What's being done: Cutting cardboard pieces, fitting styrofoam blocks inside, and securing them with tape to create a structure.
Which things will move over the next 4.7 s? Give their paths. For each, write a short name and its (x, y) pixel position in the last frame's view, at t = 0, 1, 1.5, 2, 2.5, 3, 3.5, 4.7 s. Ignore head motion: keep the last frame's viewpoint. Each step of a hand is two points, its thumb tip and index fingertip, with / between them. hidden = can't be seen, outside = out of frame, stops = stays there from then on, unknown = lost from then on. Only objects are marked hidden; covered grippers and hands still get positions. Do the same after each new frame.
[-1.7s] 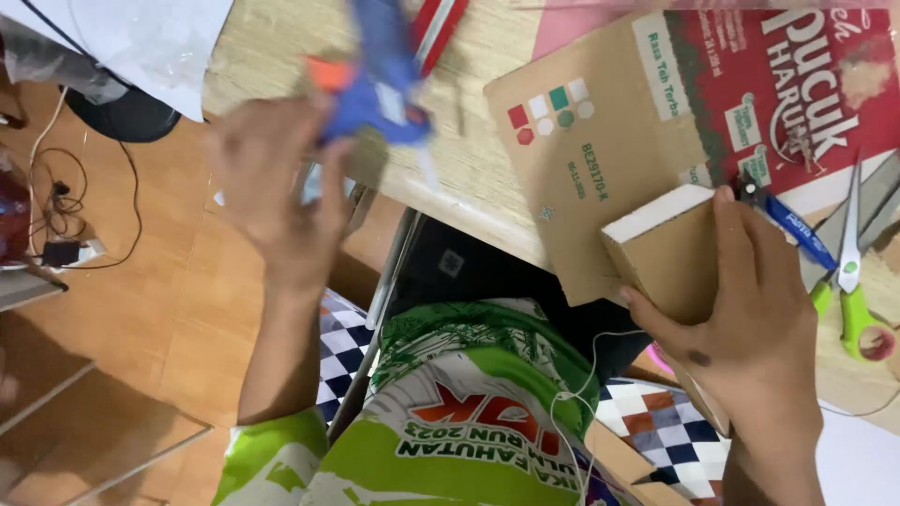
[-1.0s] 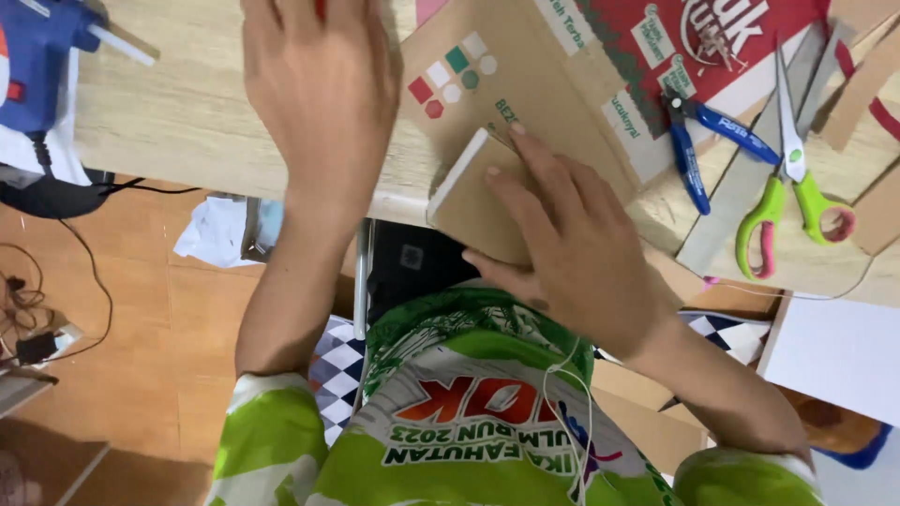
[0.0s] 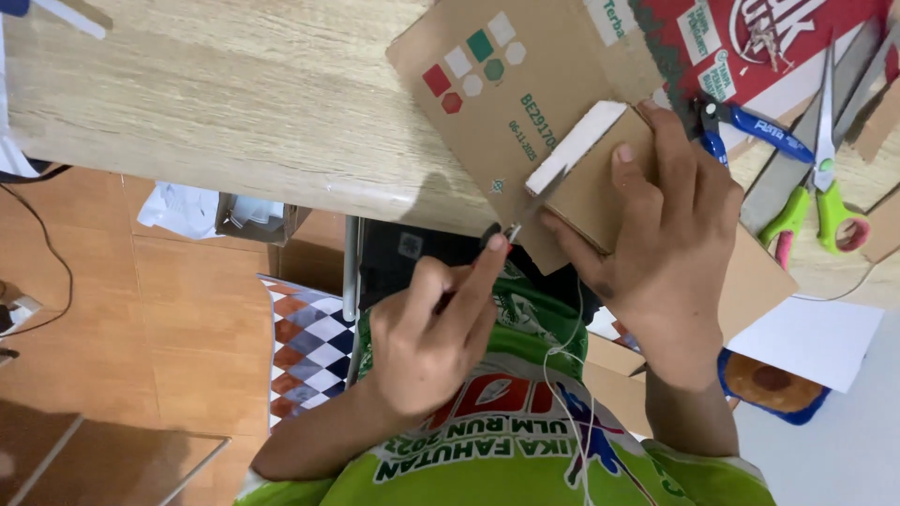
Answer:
red utility knife: (485, 250) (490, 251) (489, 253) (481, 234) (482, 235) (463, 231) (517, 343) (532, 309)
long cardboard box with styrofoam inside: (654, 225) (650, 218) (648, 218) (645, 211) (639, 206) (633, 250) (671, 244) (669, 263)
left hand: (473, 273)/(499, 250) (483, 272)/(517, 236) (481, 274)/(514, 240) (470, 266)/(499, 222) (471, 273)/(499, 225) (450, 257)/(439, 206) (484, 350)/(511, 338) (491, 318)/(532, 306)
right hand: (541, 204)/(617, 159) (545, 200)/(612, 153) (544, 196)/(615, 152) (541, 199)/(612, 154) (533, 207)/(611, 155) (583, 307)/(658, 194) (537, 191)/(652, 182) (602, 224)/(646, 176)

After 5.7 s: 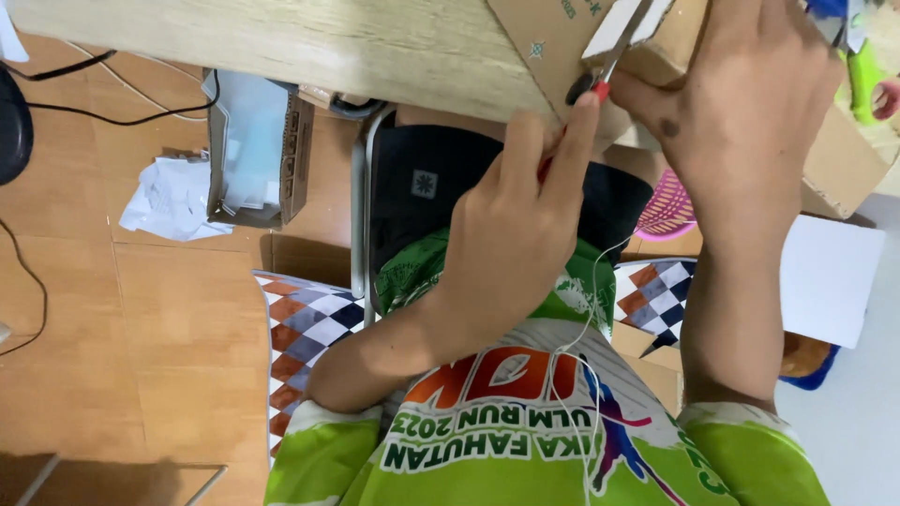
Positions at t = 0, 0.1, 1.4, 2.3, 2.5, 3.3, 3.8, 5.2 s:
red utility knife: (591, 98) (589, 84) (561, 89) (723, 317) (741, 318) (738, 363) (709, 375) hidden
long cardboard box with styrofoam inside: (731, 84) (732, 83) (727, 83) (752, 289) (795, 304) (856, 356) (821, 345) outside
left hand: (546, 147)/(589, 100) (552, 142)/(588, 96) (537, 129)/(559, 86) (699, 337)/(681, 322) (730, 330)/(704, 326) (743, 382)/(732, 324) (684, 357)/(705, 356) outside
right hand: (649, 55)/outside (647, 63)/outside (601, 65)/(714, 3) (777, 358)/(892, 169) (843, 369)/(827, 210) (823, 423)/outside (749, 397)/(890, 248) (456, 130)/outside

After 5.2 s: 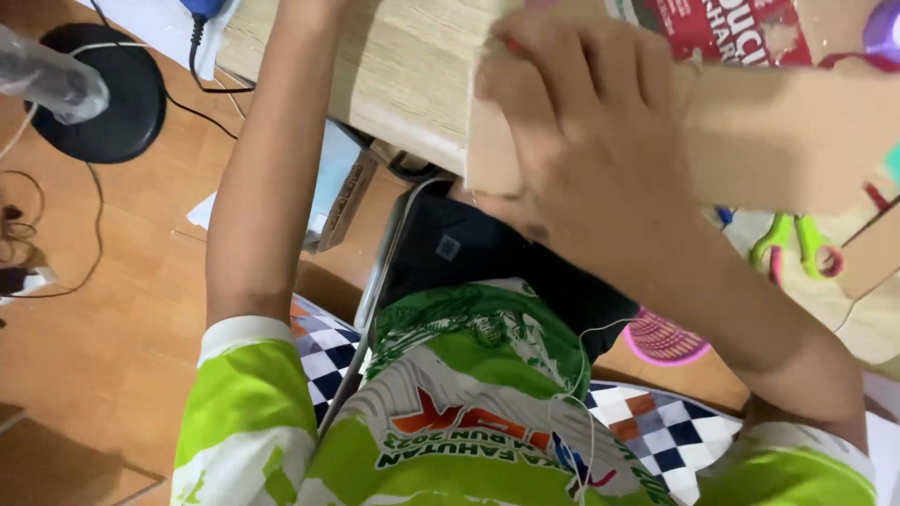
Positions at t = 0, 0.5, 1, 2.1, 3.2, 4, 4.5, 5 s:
long cardboard box with styrofoam inside: (682, 134) outside outside outside outside stops
right hand: (443, 168)/(504, 89) (416, 72)/outside (385, 26)/outside (401, 61)/outside (384, 29)/outside (387, 29)/outside stops

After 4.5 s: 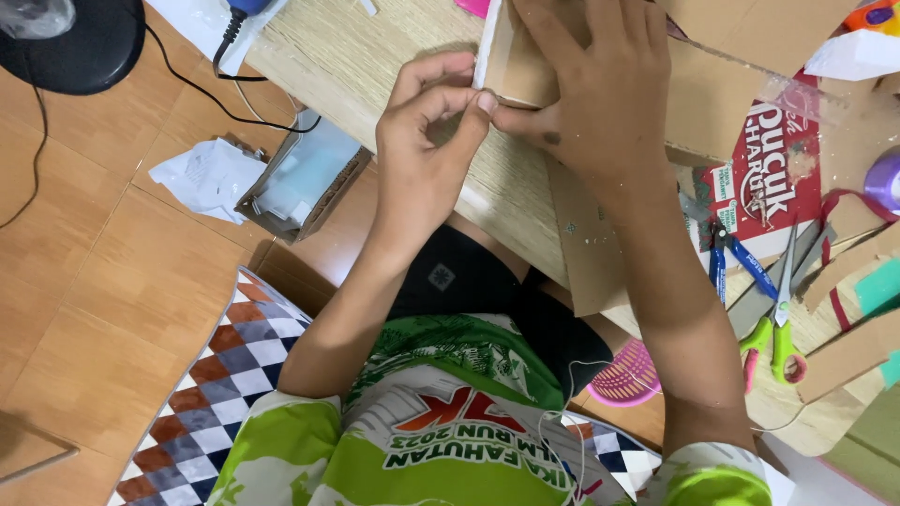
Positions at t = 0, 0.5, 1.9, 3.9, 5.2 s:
long cardboard box with styrofoam inside: (626, 77) (624, 77) (613, 74) (629, 485) (677, 417)
strip of clear tape: (498, 59) (497, 58) (496, 65) (517, 354) (560, 347)
left hand: (489, 100)/(500, 106) (490, 100)/(495, 102) (490, 100)/(494, 102) (520, 122)/(499, 110) (548, 347)/(561, 350)
right hand: (469, 92)/outside (470, 87)/outside (494, 120)/(516, 4) (481, 462)/(502, 440) (522, 409)/(601, 386)

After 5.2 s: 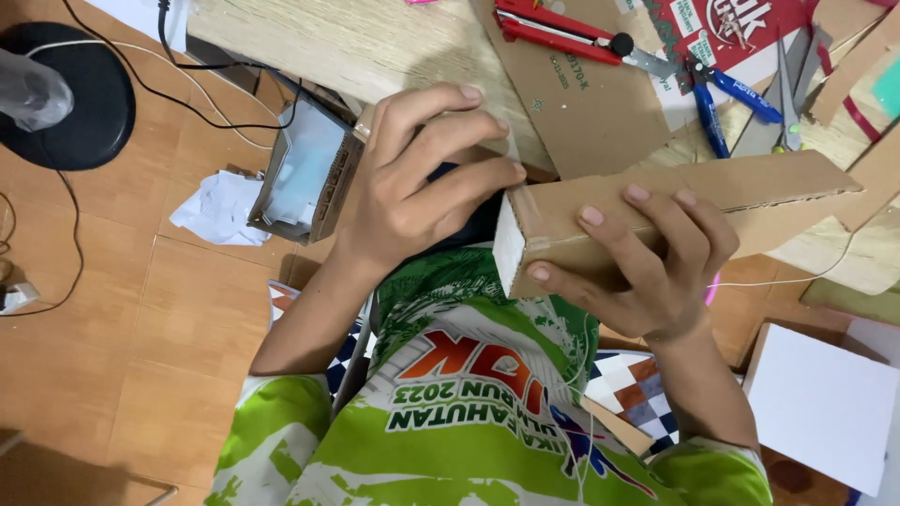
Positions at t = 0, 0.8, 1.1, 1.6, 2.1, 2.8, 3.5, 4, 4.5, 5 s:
long cardboard box with styrofoam inside: (668, 218) (679, 210) (687, 204) (704, 194) (704, 186) (645, 124) (711, 138) (642, 168) (651, 168) (656, 157)
strip of clear tape: (512, 157) (504, 154) (509, 154) (519, 175) (537, 175) (500, 89) (505, 112) (481, 142) (488, 139) (489, 142)
left hand: (497, 156)/(517, 165) (503, 152)/(508, 164) (510, 157)/(510, 168) (535, 223)/(517, 183) (521, 156)/(533, 165) (532, 178)/(500, 101) (483, 123)/(486, 93) (482, 104)/(475, 125) (486, 117)/(482, 126) (491, 124)/(491, 127)
right hand: (518, 271)/(583, 214) (509, 282)/(580, 211) (543, 270)/(577, 242) (547, 241)/(555, 258) (580, 221)/(590, 229) (522, 169)/(574, 130) (600, 140)/(598, 152) (555, 162)/(545, 172) (555, 165)/(552, 174) (546, 162)/(548, 175)

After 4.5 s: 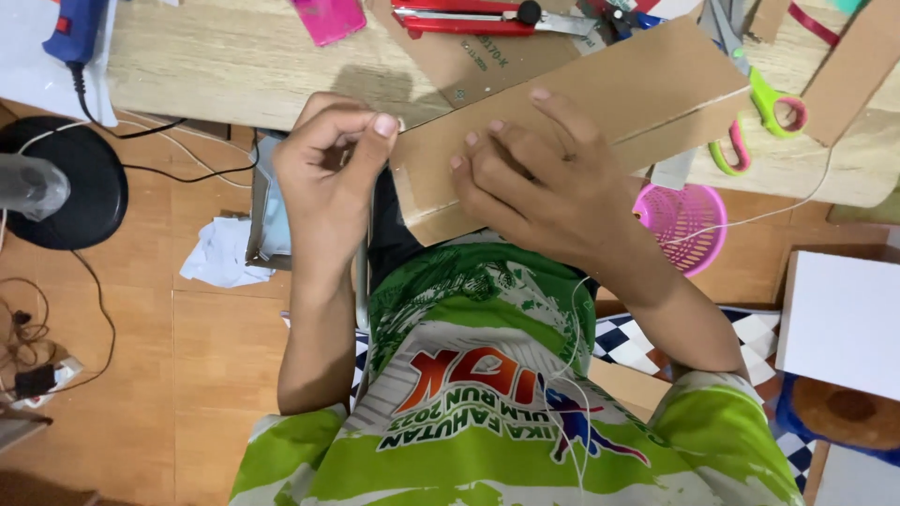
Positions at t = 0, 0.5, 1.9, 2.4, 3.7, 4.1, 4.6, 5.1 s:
long cardboard box with styrofoam inside: (565, 134) (568, 121) (568, 111) (575, 89) (545, 91) (522, 108) (523, 116) (521, 97)
strip of clear tape: (399, 141) (401, 143) (399, 142) (408, 135) (381, 104) (354, 90) (355, 99) (367, 107)
left hand: (389, 120)/(392, 129) (395, 126)/(401, 128) (394, 114)/(368, 79) (401, 103)/(407, 83) (408, 129)/(350, 24) (356, 77)/(334, 10) (356, 73)/(332, 15) (360, 72)/(336, 19)
right hand: (467, 153)/(464, 162) (469, 149)/(468, 163) (470, 158)/(462, 165) (476, 143)/(469, 155) (454, 187)/(409, 62) (430, 184)/(434, 118) (431, 186)/(435, 102) (433, 167)/(436, 78)

